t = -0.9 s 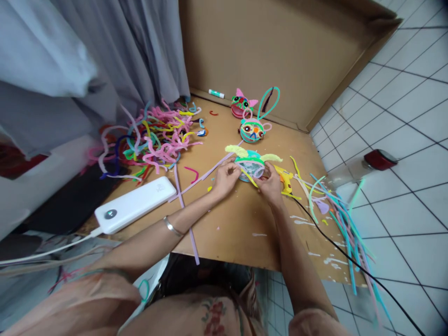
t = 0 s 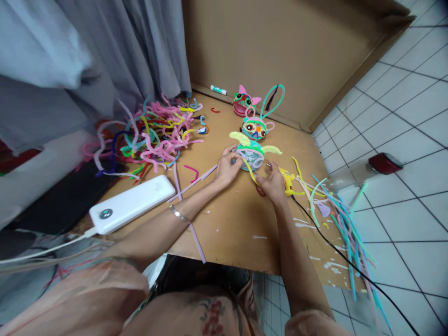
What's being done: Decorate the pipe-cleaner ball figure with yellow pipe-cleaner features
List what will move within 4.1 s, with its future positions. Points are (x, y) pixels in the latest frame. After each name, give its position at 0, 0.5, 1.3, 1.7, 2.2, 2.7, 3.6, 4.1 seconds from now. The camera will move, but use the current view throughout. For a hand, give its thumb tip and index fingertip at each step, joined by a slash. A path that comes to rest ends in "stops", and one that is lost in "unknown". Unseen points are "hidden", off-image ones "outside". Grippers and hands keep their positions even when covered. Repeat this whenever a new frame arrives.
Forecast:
yellow pipe cleaner: (251, 173) (252, 188) (252, 188) (261, 179) (253, 170) (255, 174) (260, 173) (256, 178)
red-handled scissors: (258, 187) (260, 181) (261, 175) (267, 175) stops
left hand: (240, 160)/(242, 164) (246, 171)/(246, 176) (245, 171)/(246, 176) (245, 168)/(246, 172) (240, 162)/(239, 167) (242, 169)/(242, 175) (245, 175)/(243, 181) (242, 172)/(242, 176)
right hand: (253, 175)/(264, 160) (266, 188)/(266, 186) (266, 179)/(263, 180) (250, 170)/(247, 161) (246, 166)/(241, 167) (244, 171)/(241, 169) (253, 172)/(250, 176) (246, 177)/(242, 174)

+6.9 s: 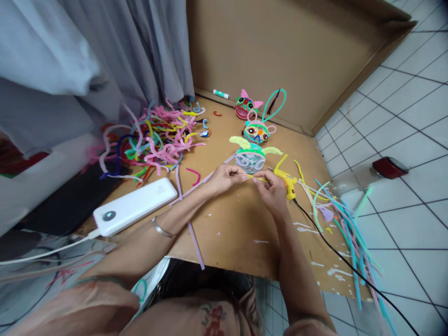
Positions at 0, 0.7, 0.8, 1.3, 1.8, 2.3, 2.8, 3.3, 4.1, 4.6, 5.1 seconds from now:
yellow pipe cleaner: (262, 177) (256, 187) (257, 187) (261, 182) (257, 177) (250, 183) (256, 183) (257, 179) (249, 181) (254, 185) (261, 182)
right hand: (252, 180)/(251, 179) (244, 181)/(245, 179) (245, 181)/(245, 180) (247, 181)/(247, 179) (250, 178)/(248, 181) (243, 180)/(243, 179) (245, 180)/(245, 181) (250, 179)/(246, 176) (245, 181)/(243, 175) (244, 181)/(244, 182) (249, 180)/(248, 179)

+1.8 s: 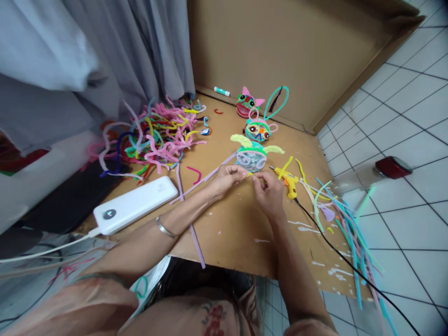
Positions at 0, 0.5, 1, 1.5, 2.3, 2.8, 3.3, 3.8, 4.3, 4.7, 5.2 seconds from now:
yellow pipe cleaner: (259, 176) (251, 182) (257, 182) (258, 178) (250, 180) (256, 184) (263, 181) (259, 180) (246, 179) (250, 183) (252, 185)
left hand: (250, 174)/(245, 179) (249, 173)/(242, 180) (251, 172)/(238, 182) (251, 175)/(247, 179) (248, 172)/(245, 178) (249, 176)/(243, 183) (255, 176)/(249, 185) (249, 179)/(248, 185) (242, 177)/(242, 182) (243, 178)/(246, 182) (244, 176)/(240, 189)
right hand: (252, 177)/(249, 180) (244, 179)/(244, 178) (247, 179)/(246, 180) (251, 178)/(248, 175) (246, 180)/(245, 174) (246, 180)/(245, 181) (250, 179)/(249, 178) (253, 179)/(250, 174) (244, 184)/(241, 186) (244, 183)/(243, 181) (243, 181)/(244, 183)

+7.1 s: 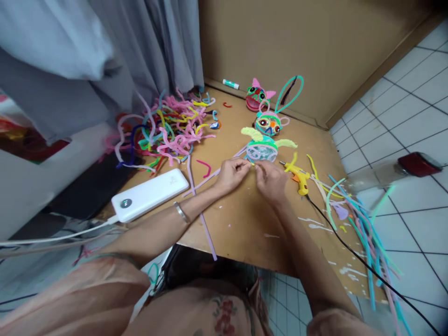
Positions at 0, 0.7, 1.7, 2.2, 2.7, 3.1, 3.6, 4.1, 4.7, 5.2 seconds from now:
yellow pipe cleaner: (255, 165) (257, 172) (261, 172) (257, 173) (260, 177) (263, 174) (259, 171) (257, 174) (259, 176) (262, 174)
right hand: (256, 166)/(253, 166) (252, 172)/(251, 166) (254, 174)/(252, 166) (250, 174)/(252, 167) (252, 174)/(252, 173) (254, 174)/(254, 171) (260, 172)/(256, 173) (251, 175)/(254, 168) (251, 175)/(251, 175) (254, 175)/(253, 171)

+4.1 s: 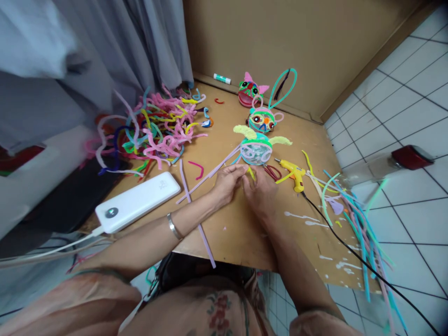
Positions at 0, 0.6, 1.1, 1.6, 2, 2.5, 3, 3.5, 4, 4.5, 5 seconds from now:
left hand: (250, 169)/(247, 173) (252, 169)/(242, 177) (254, 167)/(241, 177) (255, 172)/(250, 176) (252, 170)/(247, 174) (253, 168)/(250, 173) (254, 164)/(247, 178) (226, 134)/(228, 147) (254, 174)/(247, 177) (252, 168)/(248, 172) (253, 167)/(247, 172)
right hand: (246, 174)/(248, 167) (246, 175)/(246, 175) (248, 174)/(247, 171) (253, 174)/(250, 170) (256, 173)/(252, 180) (244, 176)/(246, 169) (250, 173)/(250, 171) (249, 173)/(250, 171) (248, 176)/(245, 171) (254, 173)/(250, 177) (246, 176)/(247, 170)

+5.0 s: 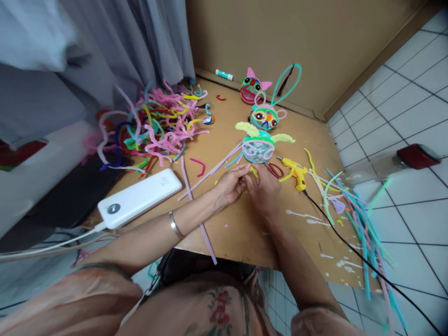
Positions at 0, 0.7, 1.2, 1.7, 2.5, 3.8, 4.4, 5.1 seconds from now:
right hand: (248, 173)/(249, 167) (251, 173)/(250, 170) (253, 170)/(251, 167) (257, 170)/(254, 173) (249, 172)/(249, 170) (254, 172)/(253, 168) (259, 169)/(252, 171) (251, 172)/(249, 172)

